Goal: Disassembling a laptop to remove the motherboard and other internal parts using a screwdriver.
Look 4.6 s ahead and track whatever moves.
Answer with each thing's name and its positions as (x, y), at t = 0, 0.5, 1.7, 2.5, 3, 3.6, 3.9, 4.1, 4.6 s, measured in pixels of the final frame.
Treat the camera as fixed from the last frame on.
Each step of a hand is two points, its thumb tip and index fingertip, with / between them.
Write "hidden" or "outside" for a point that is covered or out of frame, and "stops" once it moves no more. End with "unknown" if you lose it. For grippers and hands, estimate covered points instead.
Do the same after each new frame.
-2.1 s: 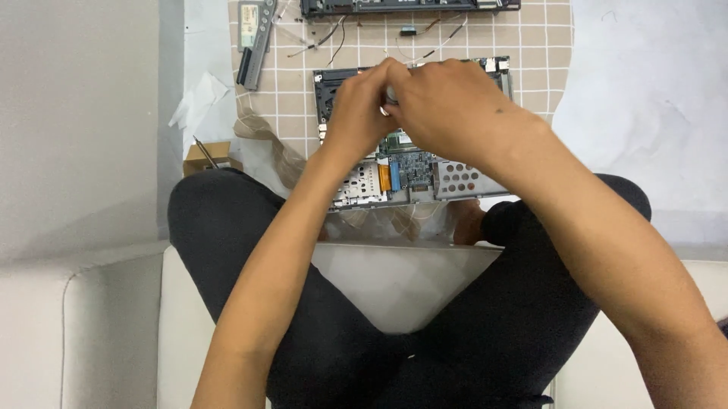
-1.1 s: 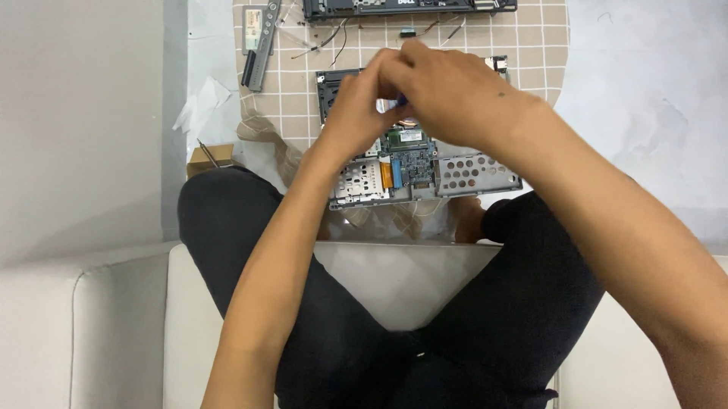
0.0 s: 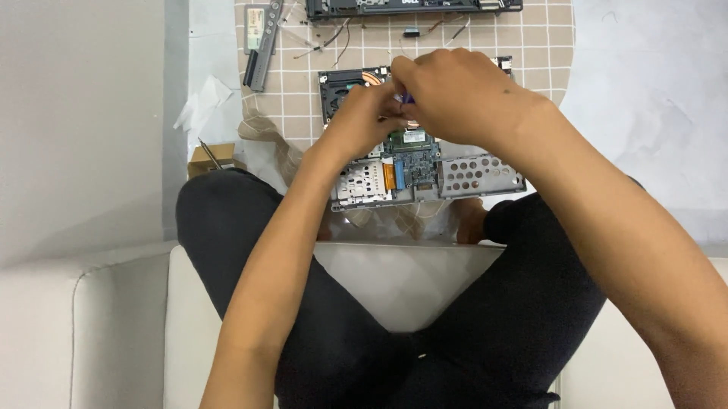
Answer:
blue-handled screwdriver: (407, 99) (414, 93) (348, 36) (316, 27) (306, 27) (301, 28) (316, 31) (320, 33) (327, 29)
copper heat pipe heatsink: (373, 80) (373, 80) (383, 107) (376, 102) (377, 92) (439, 79) (539, 76) (528, 63) (518, 52)
left hand: (400, 126)/(409, 101) (407, 129)/(411, 98) (384, 68)/(375, 59) (352, 56)/(343, 55) (343, 53)/(336, 52) (343, 54)/(336, 52) (358, 60)/(351, 59) (361, 62)/(354, 60) (350, 48)/(350, 63)
right hand: (408, 107)/(415, 85) (411, 99)/(414, 87) (413, 137)/(409, 129) (402, 131)/(402, 119) (404, 108)/(399, 108) (484, 103)/(478, 100) (562, 113)/(566, 107) (532, 103)/(536, 98) (517, 93)/(525, 76)

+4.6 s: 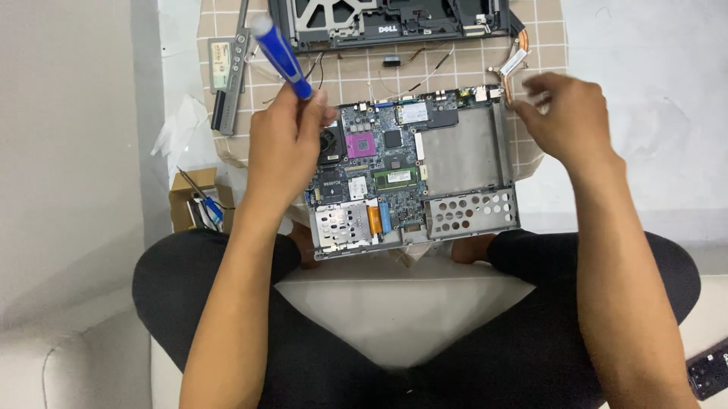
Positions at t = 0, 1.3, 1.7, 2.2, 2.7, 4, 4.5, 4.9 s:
blue-handled screwdriver: (291, 73) (296, 69) (297, 92) (310, 91) (310, 86) (319, 95) (331, 113) (336, 112)
copper heat pipe heatsink: (515, 59) (515, 59) (515, 59) (515, 59) (515, 59) (529, 54) (536, 53) (580, 23)
laptop base with motherboard: (409, 172) (409, 131) (409, 159) (415, 152) stops
left hand: (319, 94)/(323, 106) (299, 96)/(302, 114) (299, 122)/(304, 144) (311, 120)/(314, 138) (311, 117)/(311, 127) (316, 121)/(313, 139) (325, 136)/(315, 140) (332, 140)/(319, 138)
right hand: (521, 108)/(530, 87) (499, 115)/(514, 109) (503, 139)/(514, 132) (507, 133)/(520, 126) (506, 140)/(521, 144) (517, 110)/(522, 107) (524, 98)/(522, 97) (580, 80)/(583, 78)

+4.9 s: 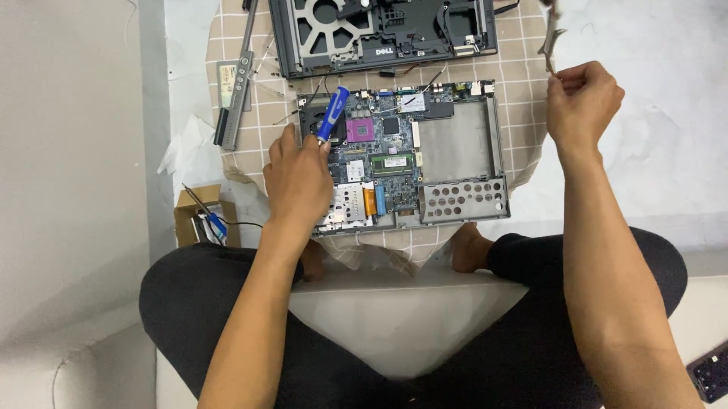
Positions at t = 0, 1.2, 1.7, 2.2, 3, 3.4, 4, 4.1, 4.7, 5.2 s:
blue-handled screwdriver: (329, 122) (326, 107) (327, 100) (307, 92) (397, 131) (372, 111) (374, 120) stops
copper heat pipe heatsink: (551, 32) (508, 63) stops
laptop base with motherboard: (405, 157) (412, 148) (413, 144) (414, 139) (400, 139) stops
left hand: (325, 147)/(313, 147) (321, 132)/(328, 152) (325, 123)/(332, 147) (308, 117)/(326, 138) (388, 162)/(393, 130) (367, 143)/(368, 136) (368, 148)/(366, 148) (368, 145)/(366, 147) (367, 145)/(372, 140) (367, 152)/(366, 143)
right hand: (558, 84)/(560, 82) (501, 132)/(513, 128) (502, 127)/(516, 122) (499, 125)/(514, 117) (385, 141)/(391, 121) (354, 121)/(372, 102) (351, 136)/(369, 111) (349, 134)/(367, 109) (349, 135)/(368, 112) (348, 126)/(368, 109)

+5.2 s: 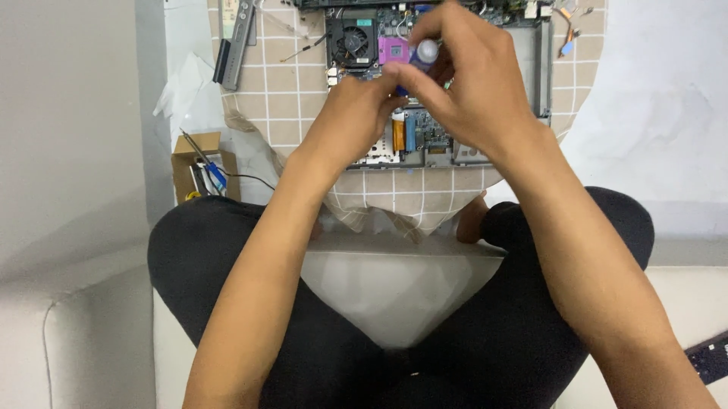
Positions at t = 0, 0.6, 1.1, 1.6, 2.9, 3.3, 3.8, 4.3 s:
blue-handled screwdriver: (416, 67) (402, 73) (415, 83) (415, 87) (345, 29) (326, 25) outside outside
tiny screw: hidden hidden hidden hidden hidden (395, 86) (367, 82) hidden
left hand: (397, 103)/(397, 93) (396, 104)/(398, 92) (403, 108)/(408, 72) (398, 113)/(402, 83) (388, 77)/(383, 65) (383, 70)/(374, 58) outside outside
right hand: (388, 64)/(416, 44) (389, 88)/(382, 44) (391, 100)/(397, 65) (390, 111)/(396, 71) (420, 84)/(417, 74) (394, 99)/(396, 98) (375, 84)/(369, 86) (303, 49)/(303, 50)

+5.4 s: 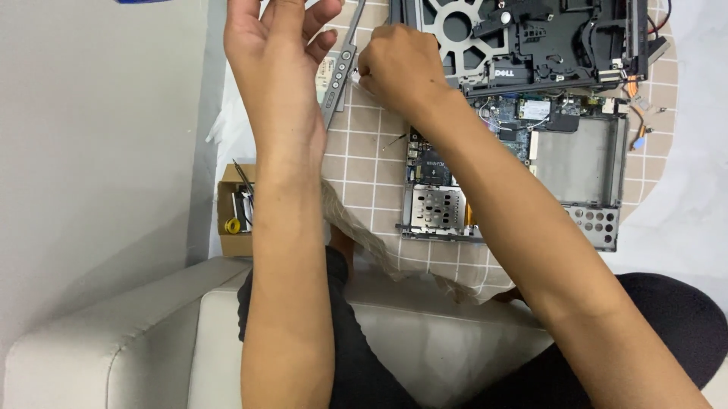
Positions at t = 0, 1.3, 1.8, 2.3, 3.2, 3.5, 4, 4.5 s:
blue-handled screwdriver: (148, 1) hidden hidden hidden hidden (470, 130) (451, 126) (452, 126)
black Dell laptop cover assembly: (514, 42) (514, 42) (514, 42) (511, 43) (530, 112) stops
left hand: outside outside outside outside (382, 31)/(401, 27) (474, 169)/(469, 168) (434, 164)/(441, 162) (424, 165)/(431, 159)
right hand: (373, 77)/(373, 76) (375, 77)/(366, 82) (373, 82)/(365, 82) (377, 73)/(377, 76) (449, 84)/(431, 79) (544, 176)/(567, 127) (444, 149)/(452, 131) (439, 149)/(453, 139)

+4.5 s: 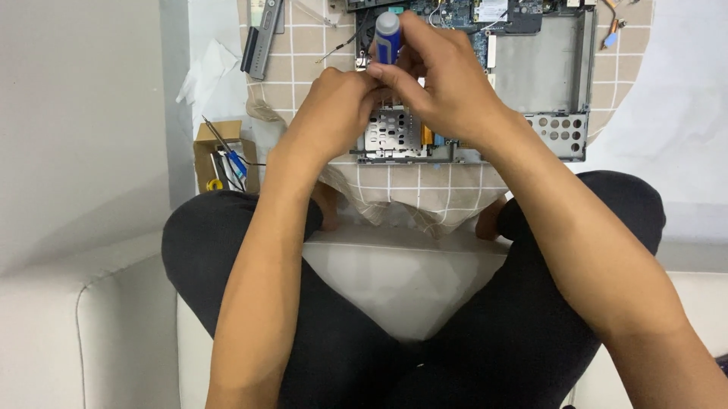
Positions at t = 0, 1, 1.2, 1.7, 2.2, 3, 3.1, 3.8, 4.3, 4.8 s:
blue-handled screwdriver: (388, 48) (379, 67) (386, 76) (392, 76) (377, 73) (393, 67) (394, 66) (377, 67) (385, 68) (331, 28)
left hand: (370, 99)/(379, 93) (377, 103)/(377, 89) (375, 105)/(375, 107) (378, 102)/(372, 101) (372, 107)/(375, 91) (384, 105)/(383, 77) (376, 104)/(383, 72) (375, 106)/(380, 100) (376, 109)/(377, 101) (354, 77)/(354, 63)
right hand: (371, 70)/(381, 55) (370, 85)/(358, 49) (357, 95)/(374, 74) (357, 77)/(377, 72) (365, 86)/(363, 57) (365, 92)/(366, 63) (365, 95)/(366, 62) (372, 96)/(367, 61) (374, 96)/(364, 60) (385, 110)/(379, 101)

